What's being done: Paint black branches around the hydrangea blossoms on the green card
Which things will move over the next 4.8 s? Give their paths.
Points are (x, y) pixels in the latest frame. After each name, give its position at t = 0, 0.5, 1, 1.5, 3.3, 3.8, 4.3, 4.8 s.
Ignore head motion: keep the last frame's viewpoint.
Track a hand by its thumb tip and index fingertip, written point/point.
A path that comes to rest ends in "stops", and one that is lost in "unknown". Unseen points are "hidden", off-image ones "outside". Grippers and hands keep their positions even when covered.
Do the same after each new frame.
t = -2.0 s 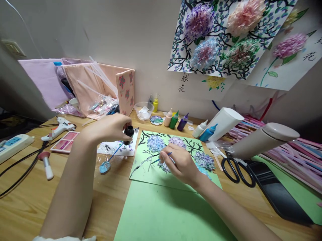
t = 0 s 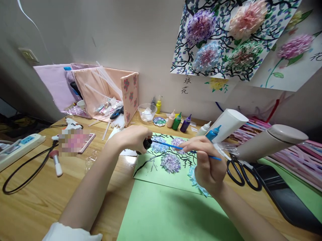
small black paint bottle: (146, 145) (137, 139) (138, 138) (137, 138) (139, 139) (135, 137) stops
thin blue paintbrush: (185, 150) (164, 159) (160, 159) (163, 159) (182, 158) (153, 159) (153, 159) (157, 159)
left hand: (144, 150)/(145, 144) (136, 143)/(136, 138) (136, 144)/(137, 138) (136, 143)/(135, 139) (137, 145)/(138, 139) (133, 142)/(133, 137) (134, 144)/(137, 138) (134, 143)/(134, 137)
right hand: (198, 152)/(184, 152) (168, 152)/(166, 160) (163, 153)/(162, 161) (164, 152)/(163, 162) (187, 153)/(176, 159) (158, 159)/(153, 162) (157, 159)/(153, 162) (159, 156)/(157, 162)

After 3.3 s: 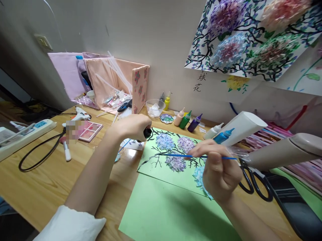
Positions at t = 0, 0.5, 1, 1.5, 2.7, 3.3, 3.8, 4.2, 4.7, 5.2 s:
small black paint bottle: (146, 133) (143, 131) (145, 132) (143, 131) (140, 130) (142, 131) (143, 131) (143, 131) (145, 133) (155, 139)
thin blue paintbrush: (194, 157) (161, 155) (160, 155) (164, 155) (163, 154) (164, 152) (164, 152) (161, 155) (178, 146) (202, 143)
left hand: (144, 139)/(146, 134) (140, 136)/(141, 131) (142, 138)/(144, 132) (141, 137)/(141, 131) (139, 136)/(140, 129) (141, 138)/(141, 131) (143, 138)/(141, 132) (142, 138)/(141, 131) (144, 139)/(143, 134) (159, 147)/(152, 138)
right hand: (201, 152)/(187, 158) (165, 155)/(160, 158) (164, 155)/(159, 158) (167, 153)/(164, 158) (169, 151)/(164, 157) (170, 148)/(165, 154) (172, 148)/(165, 154) (167, 151)/(162, 158) (188, 144)/(177, 148) (218, 146)/(200, 145)

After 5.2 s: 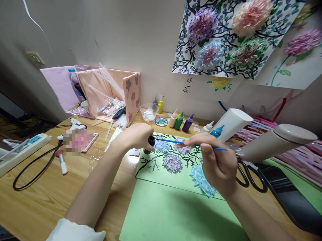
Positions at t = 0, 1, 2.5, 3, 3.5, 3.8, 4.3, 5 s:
small black paint bottle: (149, 143) (151, 139) (134, 132) (134, 132) (133, 132) (133, 133) (134, 132) (141, 135)
thin blue paintbrush: (188, 144) (185, 147) (155, 165) (156, 164) (153, 172) (153, 172) (153, 171) (181, 149)
left hand: (154, 151)/(147, 142) (149, 142)/(153, 137) (135, 138)/(134, 130) (134, 138)/(133, 130) (133, 138)/(133, 130) (133, 139)/(132, 131) (133, 139)/(133, 131) (139, 141)/(142, 135)
right hand: (202, 146)/(187, 146) (192, 151)/(182, 149) (157, 164)/(155, 169) (160, 164)/(156, 168) (155, 169)/(152, 174) (157, 169)/(154, 176) (157, 165)/(155, 173) (190, 148)/(179, 152)

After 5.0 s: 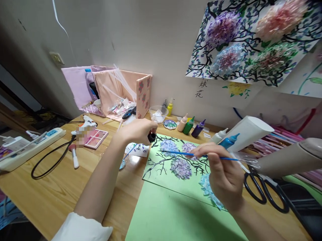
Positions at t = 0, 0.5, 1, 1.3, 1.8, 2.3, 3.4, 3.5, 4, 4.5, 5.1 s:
small black paint bottle: (151, 137) (162, 148) (162, 147) (162, 148) (147, 135) (149, 136) (149, 136) (149, 136) (149, 136) (170, 130) (172, 127)
thin blue paintbrush: (196, 155) (200, 156) (207, 157) (208, 158) (170, 173) (167, 170) (167, 172) (167, 172) (176, 165) (251, 141) (303, 137)
left hand: (150, 143)/(152, 137) (158, 150)/(163, 146) (158, 150)/(163, 147) (157, 149)/(163, 146) (145, 139)/(146, 133) (147, 142)/(149, 134) (147, 141)/(148, 134) (147, 141)/(148, 134) (148, 141)/(150, 135) (171, 134)/(172, 126) (173, 130)/(173, 124)
right hand: (207, 156)/(194, 158) (208, 158)/(198, 160) (221, 160)/(203, 159) (224, 162)/(205, 160) (176, 169)/(169, 175) (171, 167)/(165, 173) (169, 169)/(166, 176) (171, 169)/(167, 176) (183, 162)/(175, 168) (277, 142)/(242, 140) outside/(283, 138)

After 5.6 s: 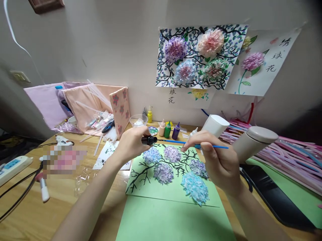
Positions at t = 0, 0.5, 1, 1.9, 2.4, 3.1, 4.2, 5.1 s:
small black paint bottle: (148, 140) (148, 142) (145, 139) (145, 133) stops
thin blue paintbrush: (192, 144) (184, 149) (211, 149) (196, 185) (193, 184) (196, 188) (196, 189) (198, 194)
left hand: (149, 144)/(149, 138) (148, 146)/(150, 140) (147, 142)/(146, 136) (150, 139)/(144, 132) (147, 137)/(142, 132) (148, 138)/(143, 132) stops
right hand: (204, 145)/(187, 150) (191, 151)/(179, 154) (219, 146)/(201, 156) (201, 184)/(196, 190) (197, 182)/(192, 187) (197, 183)/(197, 194) (197, 185)/(195, 193) (196, 187)/(199, 200)

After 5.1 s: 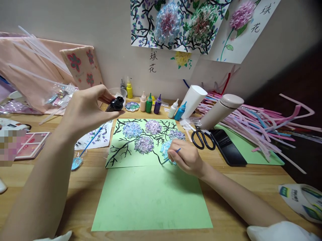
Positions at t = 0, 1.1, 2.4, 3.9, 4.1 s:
small black paint bottle: (115, 105) (141, 129) (107, 105) stops
thin blue paintbrush: (171, 157) (180, 143) (168, 149) (171, 154) (170, 154)
left hand: (122, 111)/(114, 104) (140, 132)/(144, 127) (109, 109)/(105, 102) stops
right hand: (170, 151)/(172, 162) (190, 152)/(176, 147) (169, 148)/(166, 153) (166, 153)/(167, 157) (167, 152)/(169, 159)

